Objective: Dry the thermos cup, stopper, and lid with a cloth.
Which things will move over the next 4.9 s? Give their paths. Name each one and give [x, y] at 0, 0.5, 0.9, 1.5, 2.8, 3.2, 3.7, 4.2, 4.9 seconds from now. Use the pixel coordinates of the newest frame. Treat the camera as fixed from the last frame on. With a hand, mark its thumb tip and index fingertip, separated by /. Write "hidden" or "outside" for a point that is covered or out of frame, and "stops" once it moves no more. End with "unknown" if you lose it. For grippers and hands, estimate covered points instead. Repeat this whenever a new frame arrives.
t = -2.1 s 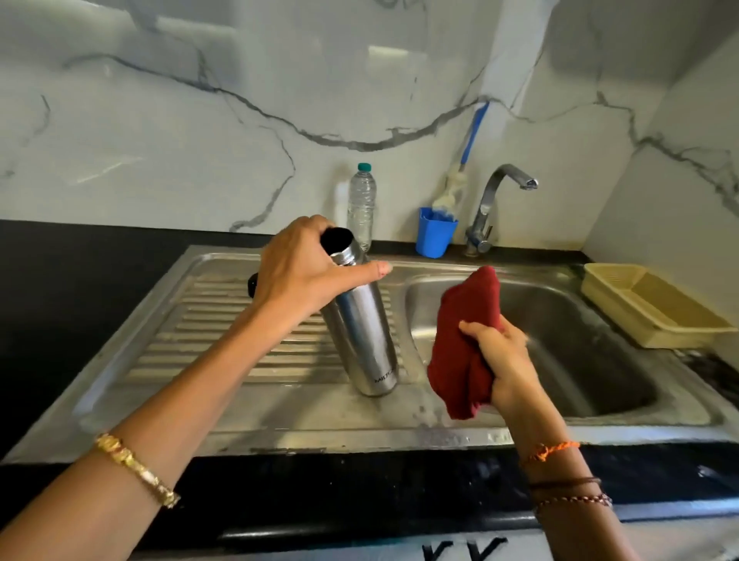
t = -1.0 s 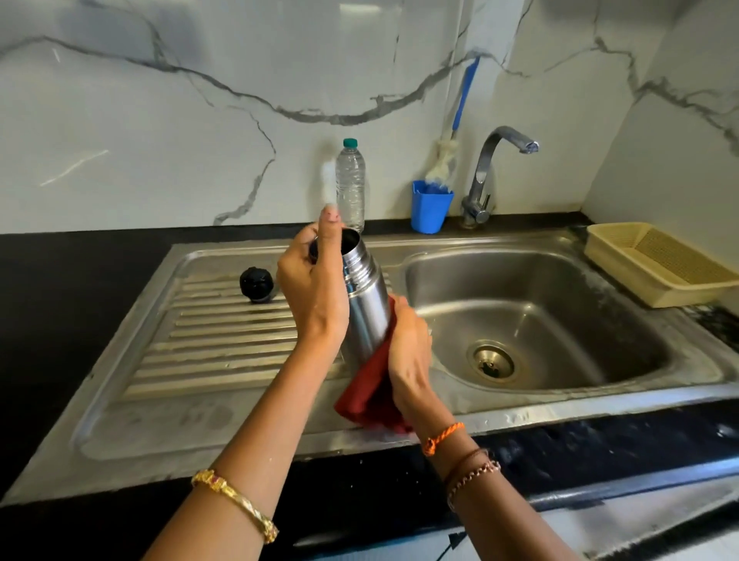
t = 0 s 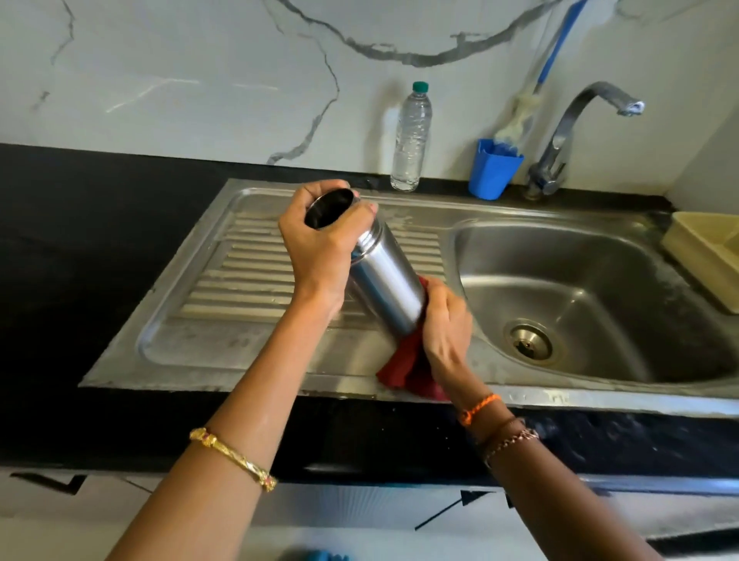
stainless steel thermos flask: [380, 272] [365, 292] [369, 275] [381, 284] [406, 274] [384, 270] [374, 265] [374, 258] [357, 275]
red cloth: [409, 359] [410, 361] [377, 323] [409, 350] [414, 355] [404, 358] [390, 332] [379, 313] [389, 341]
left hand: [371, 204]/[350, 188] [342, 242]/[322, 218] [371, 206]/[329, 192] [381, 229]/[348, 202] [431, 217]/[403, 163] [392, 189]/[366, 174] [386, 191]/[372, 192] [408, 194]/[377, 186] [355, 225]/[346, 197]
right hand: [436, 284]/[408, 274] [437, 296]/[408, 290] [405, 252]/[382, 224] [436, 267]/[409, 256] [447, 266]/[417, 253] [437, 266]/[408, 249] [422, 228]/[394, 246] [423, 208]/[382, 207] [415, 263]/[383, 255]

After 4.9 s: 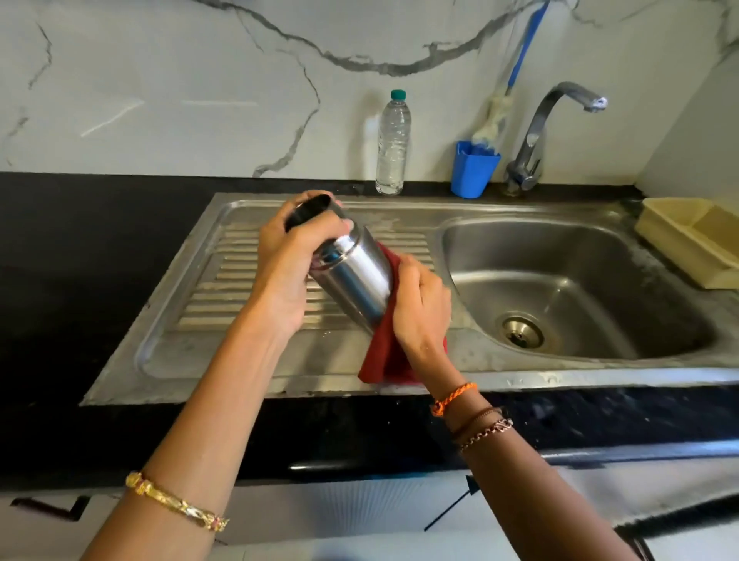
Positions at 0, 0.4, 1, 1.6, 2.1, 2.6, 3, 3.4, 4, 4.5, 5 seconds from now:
stainless steel thermos flask: [354, 272] [376, 283] [346, 279] [336, 284] [336, 294] [350, 295] [355, 292] [360, 300] [358, 301] [353, 306] [351, 316]
red cloth: [388, 335] [387, 312] [358, 318] [347, 317] [349, 332] [363, 339] [388, 354] [411, 368] [400, 363] [393, 365] [405, 368]
left hand: [350, 224]/[339, 198] [402, 229]/[382, 199] [358, 199]/[335, 204] [335, 210]/[322, 204] [342, 215]/[317, 226] [351, 245]/[337, 241] [359, 242]/[343, 229] [350, 235]/[330, 226] [353, 244]/[335, 226] [344, 247]/[305, 224] [342, 250]/[306, 249]
right hand: [408, 259]/[376, 254] [415, 214]/[382, 241] [382, 225]/[349, 240] [374, 230]/[350, 261] [368, 241]/[340, 258] [377, 248]/[339, 238] [403, 264]/[376, 275] [426, 287]/[403, 300] [423, 281]/[408, 293] [423, 272]/[400, 290] [424, 283]/[409, 294]

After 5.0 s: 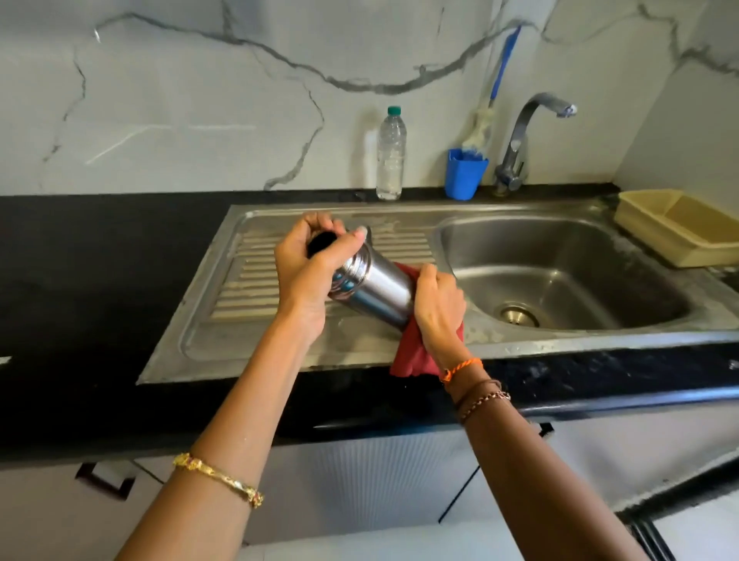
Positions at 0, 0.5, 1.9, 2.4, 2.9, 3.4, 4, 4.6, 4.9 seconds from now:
stainless steel thermos flask: [373, 285] [384, 283] [371, 240] [372, 217] [411, 220] [401, 242] [418, 260] stops
red cloth: [416, 341] [421, 347] [445, 309] [420, 308] [458, 344] [503, 295] [486, 243] [467, 269] [520, 297]
left hand: [363, 233]/[336, 231] [377, 236]/[355, 217] [343, 170]/[304, 153] [315, 144]/[290, 142] [402, 149]/[374, 129] [434, 171]/[419, 142] [462, 195]/[426, 161] [432, 198]/[409, 176] [449, 190]/[413, 174]
right hand: [429, 265]/[415, 278] [434, 276]/[418, 290] [426, 258]/[414, 270] [457, 247]/[434, 239] [475, 268]/[470, 290] [524, 227]/[503, 248] [492, 212]/[480, 183] [449, 223]/[421, 177] [445, 246]/[441, 179]

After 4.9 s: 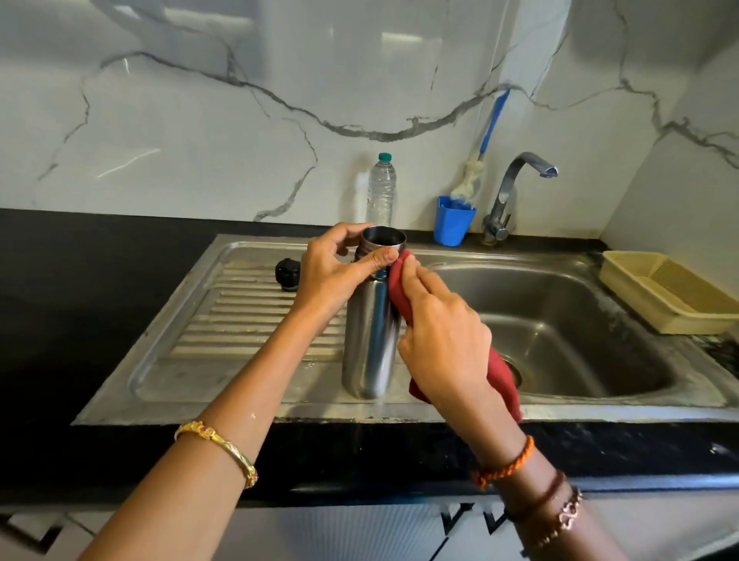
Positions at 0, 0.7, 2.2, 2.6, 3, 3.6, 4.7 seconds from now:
stainless steel thermos flask: [373, 317] [372, 322] [358, 321] [356, 320] [348, 322] [335, 328] [332, 323]
red cloth: [479, 364] [424, 354] [391, 355] [400, 341] [377, 364] [372, 349] [395, 325]
left hand: [410, 248]/[381, 226] [388, 254]/[393, 227] [337, 218]/[357, 211] [374, 233]/[357, 202] [371, 241]/[351, 207] [333, 246]/[351, 210] [320, 253]/[354, 214]
right hand: [407, 303]/[406, 235] [418, 290]/[403, 248] [395, 294]/[396, 236] [400, 285]/[387, 237] [382, 300]/[388, 237] [368, 287]/[361, 244] [370, 267]/[339, 263]

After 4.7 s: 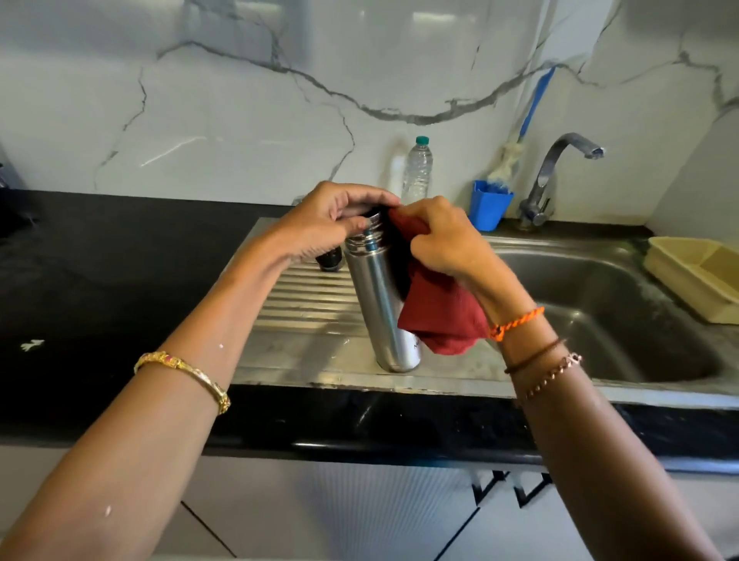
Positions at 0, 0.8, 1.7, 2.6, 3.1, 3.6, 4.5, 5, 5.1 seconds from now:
stainless steel thermos flask: [380, 295] [409, 297] [406, 287] [360, 250] [261, 217] [256, 224] [252, 233] stops
red cloth: [439, 298] [481, 307] [500, 373] [445, 326] [320, 286] [292, 283] [374, 278] [422, 255] [450, 237]
black thermos stopper: [329, 258] [329, 258] [329, 258] [329, 258] [329, 258] [329, 258] [329, 258] [359, 225] [384, 222]
left hand: [370, 228]/[403, 191] [424, 234]/[432, 207] [431, 315]/[388, 268] [390, 264]/[345, 238] [277, 223]/[245, 202] [263, 232]/[239, 210] [344, 271]/[319, 242] [374, 232]/[363, 223] [396, 226]/[392, 220]
right hand: [417, 243]/[386, 239] [470, 257]/[433, 237] [441, 321]/[439, 342] [408, 302]/[388, 252] [284, 266]/[283, 238] [265, 263]/[255, 238] [383, 255]/[373, 249] [430, 231]/[431, 219] [460, 214]/[458, 197]

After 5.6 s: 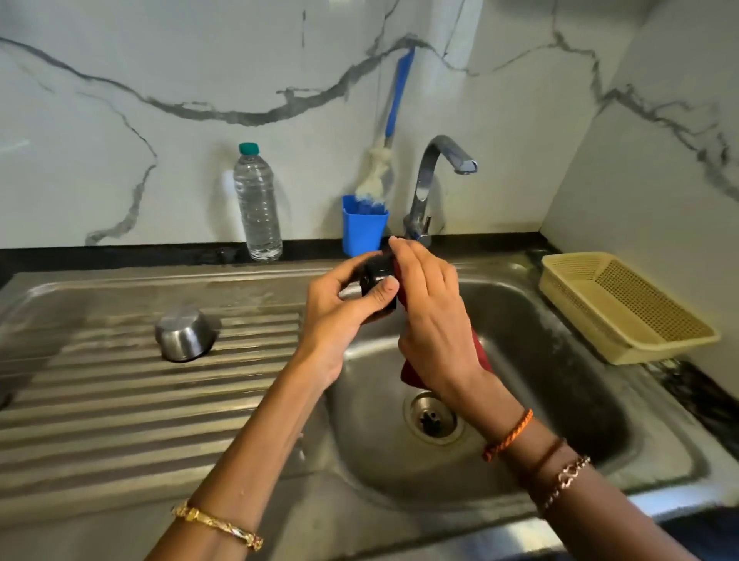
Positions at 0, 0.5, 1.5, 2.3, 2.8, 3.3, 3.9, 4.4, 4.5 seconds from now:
red cloth: [416, 364] [437, 258] [428, 313] [426, 313] [449, 339] [447, 331] [452, 344] [477, 339] [490, 349]
black thermos stopper: [378, 278] [415, 259] [404, 269] [406, 280] [429, 290] [440, 281] [437, 288] [466, 289] [472, 287]
left hand: [399, 288]/[390, 252] [418, 247]/[416, 242] [423, 268]/[414, 252] [410, 243]/[418, 251] [456, 283]/[438, 258] [443, 266]/[441, 264] [452, 294]/[437, 272] [485, 295]/[481, 284] [493, 298]/[475, 275]
right hand: [414, 306]/[394, 239] [443, 262]/[436, 210] [435, 264]/[418, 228] [449, 247]/[422, 217] [461, 244]/[428, 245] [472, 242]/[457, 223] [466, 254]/[445, 237] [477, 248]/[452, 239] [474, 248]/[458, 255]

